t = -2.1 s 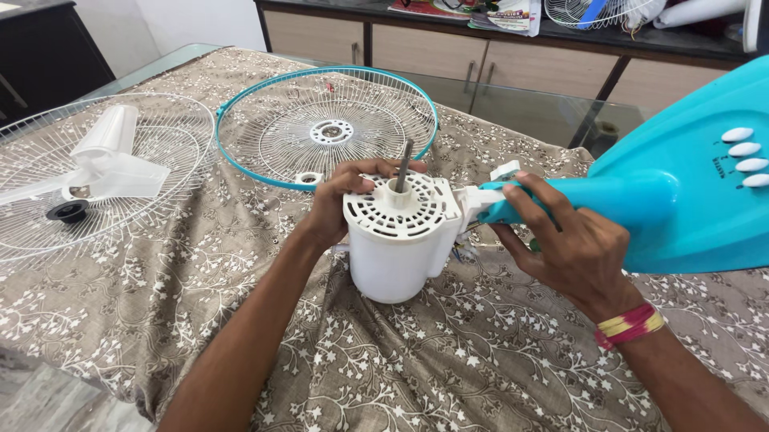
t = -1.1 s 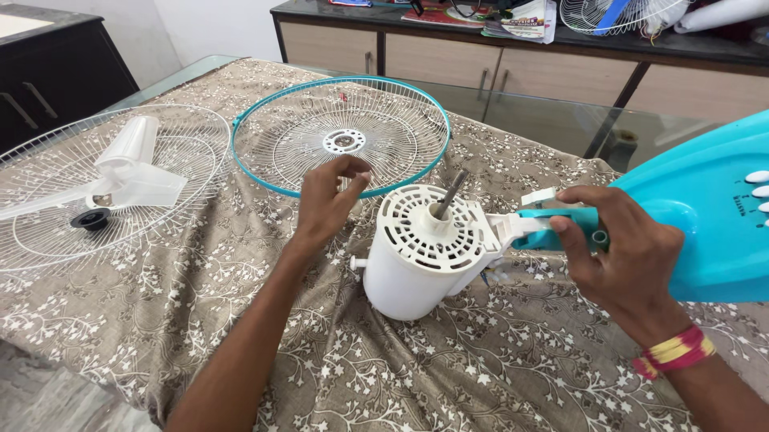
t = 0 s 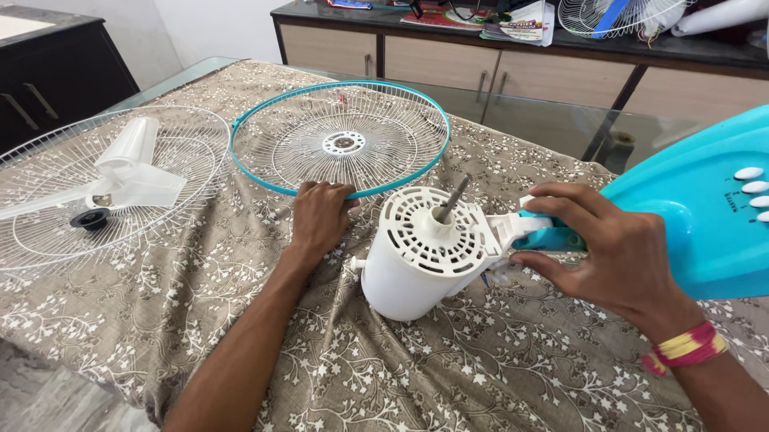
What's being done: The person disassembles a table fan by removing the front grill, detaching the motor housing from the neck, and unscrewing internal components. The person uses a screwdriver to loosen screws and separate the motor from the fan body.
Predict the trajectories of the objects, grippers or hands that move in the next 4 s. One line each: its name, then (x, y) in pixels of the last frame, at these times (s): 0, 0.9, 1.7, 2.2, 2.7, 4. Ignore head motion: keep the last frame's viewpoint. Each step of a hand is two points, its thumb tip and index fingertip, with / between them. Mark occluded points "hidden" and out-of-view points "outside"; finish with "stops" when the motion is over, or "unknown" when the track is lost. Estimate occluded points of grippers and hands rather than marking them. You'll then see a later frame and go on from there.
teal table fan body with motor: (583, 230) (602, 237) (606, 242) (608, 246) (603, 235) (627, 225)
teal-rimmed wire fan grill: (342, 143) (400, 23) (472, 168) (487, 216) (487, 212) (549, 225)
white cylindrical motor cover: (405, 280) (408, 287) (410, 289) (403, 297) (411, 289) (433, 276)
white plastic ring nut: hidden (255, 109) (244, 129) (260, 153) (301, 139) (311, 161)
left hand: (355, 195)/(354, 198) (369, 144)/(361, 154) (317, 395)/(314, 376) outside/(319, 407) (264, 330)/(279, 315) (301, 393)/(288, 369)
right hand: (514, 256)/(529, 205) (514, 259)/(522, 208) (559, 289)/(571, 244) (556, 299)/(571, 254) (551, 305)/(565, 260) (539, 302)/(554, 256)

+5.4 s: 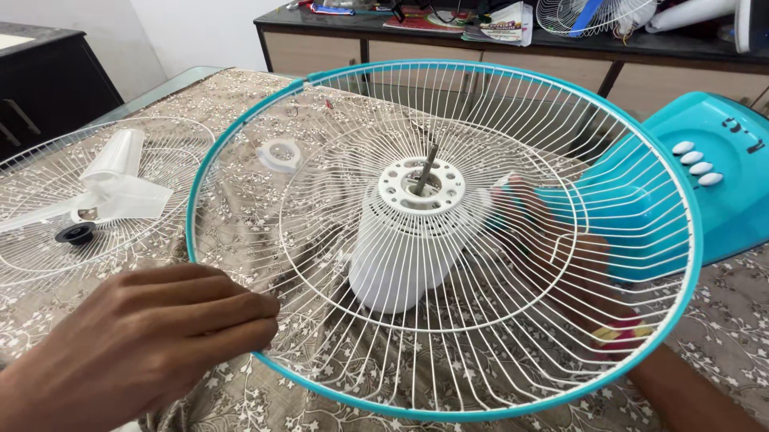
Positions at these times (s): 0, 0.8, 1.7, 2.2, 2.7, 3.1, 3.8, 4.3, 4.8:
teal table fan body with motor: (565, 206) (569, 208) (570, 207) (572, 205) (578, 200) (583, 201) (585, 203) (581, 203) (579, 202)
teal-rimmed wire fan grill: (422, 185) (424, 195) (445, 192) (461, 189) (526, 53) (405, 74) (297, 124) (317, 128) (340, 129)
white cylindrical motor cover: (394, 266) (406, 266) (406, 263) (410, 260) (416, 254) stops
white plastic ring nut: (281, 154) (287, 153) (303, 145) (313, 160) (314, 11) (243, 100) (205, 148) (228, 136) (261, 143)
left hand: (241, 353)/(268, 329) (217, 342)/(245, 326) (262, 342)/(298, 311) (381, 370)/(351, 365) (412, 252)/(390, 268) (398, 134)/(377, 125) (341, 162)/(334, 161) (357, 180)/(348, 180) (358, 187)/(355, 178)
right hand: (521, 286)/(540, 240) (549, 262)/(574, 216) (574, 238)/(604, 193) (568, 230)/(598, 184) (563, 228)/(591, 181) (557, 228)/(583, 176) (551, 229)/(576, 175) stops

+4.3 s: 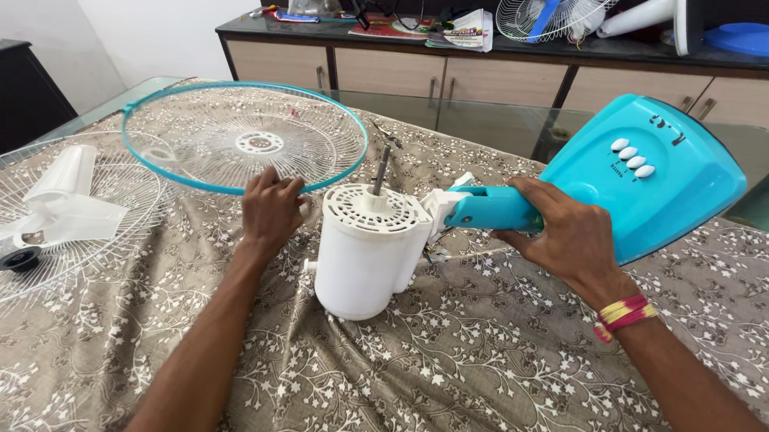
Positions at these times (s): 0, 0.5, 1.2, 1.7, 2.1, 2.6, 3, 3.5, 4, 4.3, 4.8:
teal table fan body with motor: (519, 209) (517, 208) (515, 207) (517, 211) (517, 212) (515, 219) (530, 218) (536, 221) (528, 231) (529, 218) (517, 227)
teal-rimmed wire fan grill: (258, 143) (284, 143) stops
white cylindrical motor cover: (362, 270) (360, 268) (361, 265) (360, 265) (358, 260) (348, 258) (336, 255) (330, 256) (334, 262) (336, 263) (326, 270)
white plastic ring nut: (159, 155) (198, 160) (214, 166) stops
left hand: (307, 194)/(297, 194) (310, 201)/(306, 192) (365, 230)/(348, 169) (378, 233)/(350, 180) (371, 228)/(348, 177) (346, 224)/(343, 176) (315, 217)/(333, 171) (304, 221)/(333, 173) (319, 236)/(333, 177) (325, 242)/(331, 173) (336, 267)/(333, 175)
right hand: (492, 235)/(512, 183) (490, 235)/(511, 182) (488, 235)/(509, 172) (490, 234)/(512, 183) (485, 235)/(515, 187) (484, 244)/(509, 191) (477, 253)/(485, 182) (470, 252)/(473, 184) (481, 256)/(486, 201) (478, 238)/(476, 193) (475, 244)/(478, 203)

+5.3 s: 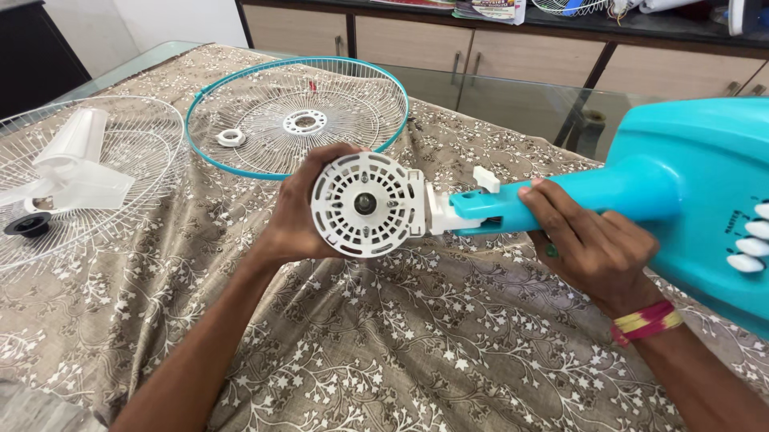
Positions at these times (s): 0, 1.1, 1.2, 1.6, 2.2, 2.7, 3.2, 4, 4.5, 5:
teal table fan body with motor: (565, 200) (550, 225) (548, 223) (553, 221) (546, 220) (536, 224) (535, 225) (542, 220) (563, 217) (562, 217)
white cylindrical motor cover: (348, 246) (374, 181) (372, 181) (368, 184) (378, 192) (365, 188) (366, 196) (366, 196) (374, 192) (386, 228)
green screwdriver: (550, 250) hidden hidden (516, 210) (504, 200) hidden hidden hidden hidden hidden
left hand: (366, 253)/(352, 150) (352, 263)/(399, 201) (367, 274)/(396, 204) (414, 265)/(410, 204) (360, 211)/(379, 177) (362, 212)/(372, 169) (352, 188)/(370, 169) (351, 196)/(370, 166) (402, 259)/(406, 190) (382, 270)/(412, 188)
right hand: (535, 211)/(524, 185) (523, 238)/(529, 211) (552, 189)/(539, 194) (501, 203)/(488, 193) (489, 197)/(472, 184) (376, 250)/(376, 207) (372, 240)/(383, 200) (375, 242)/(386, 216) (377, 225)/(399, 206) (399, 223)/(418, 223)

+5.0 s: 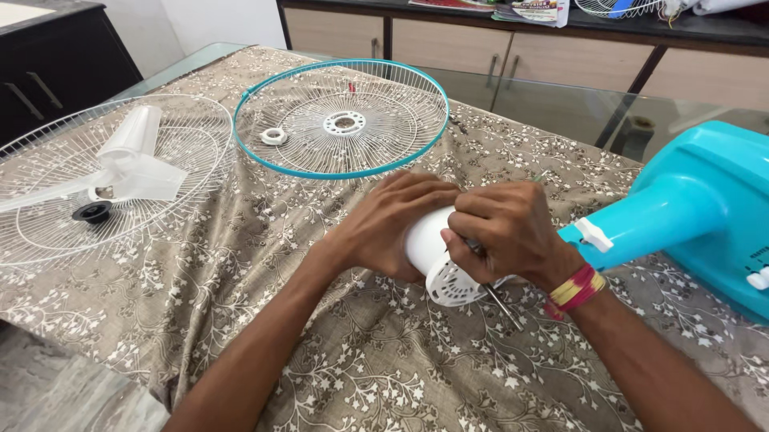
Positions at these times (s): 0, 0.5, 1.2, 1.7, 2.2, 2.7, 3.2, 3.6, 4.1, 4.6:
teal table fan body with motor: (625, 230) (629, 227) (646, 216) (642, 216) (627, 230) (622, 241) (611, 241) (632, 248) (640, 224) (626, 224)
white cylindrical motor cover: (430, 234) (424, 236) (441, 239) (396, 192) (350, 159) (407, 174) (455, 161) stops
green screwdriver: hidden hidden (539, 194) (552, 192) (563, 190) (530, 206) (572, 217) (608, 226) (657, 238) (642, 230)
left hand: (423, 277)/(458, 194) (385, 257)/(415, 181) (405, 222)/(427, 186) (355, 175)/(366, 158) (306, 144)/(301, 126) (369, 180)/(386, 172) (482, 320)/(482, 253) (441, 320)/(485, 270) (417, 298)/(479, 255) (458, 250)/(441, 191)
right hand: (447, 230)/(466, 231) (463, 219)/(477, 225) (509, 164)/(529, 184) (490, 183)/(506, 195) (460, 220)/(478, 227) (433, 253)/(462, 257) (525, 218)/(523, 183) (565, 322)/(542, 250) (528, 271)/(535, 219) (526, 273)/(535, 223)

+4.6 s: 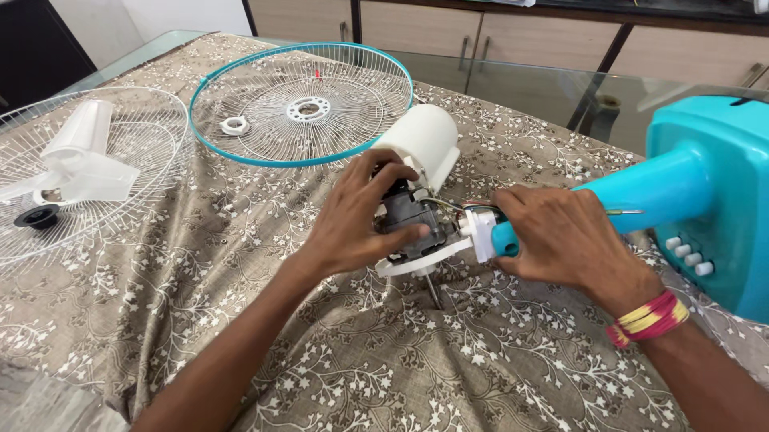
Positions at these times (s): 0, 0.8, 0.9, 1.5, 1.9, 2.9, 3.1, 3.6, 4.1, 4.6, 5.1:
green screwdriver: (610, 212) hidden hidden hidden (480, 196) (483, 173) (504, 144) (487, 131) (470, 147) (465, 151) (465, 150)
left hand: (430, 240)/(412, 180) (398, 188)/(396, 163) stops
right hand: (499, 260)/(506, 209) (477, 256)/(485, 209) (469, 238)/(472, 204) (435, 189)/(443, 188) (441, 209)/(440, 199) (463, 141)/(480, 147) (506, 107)/(508, 122) (507, 112)/(499, 113) (492, 134)/(486, 118) (484, 137)/(478, 122) (482, 136)/(477, 123)

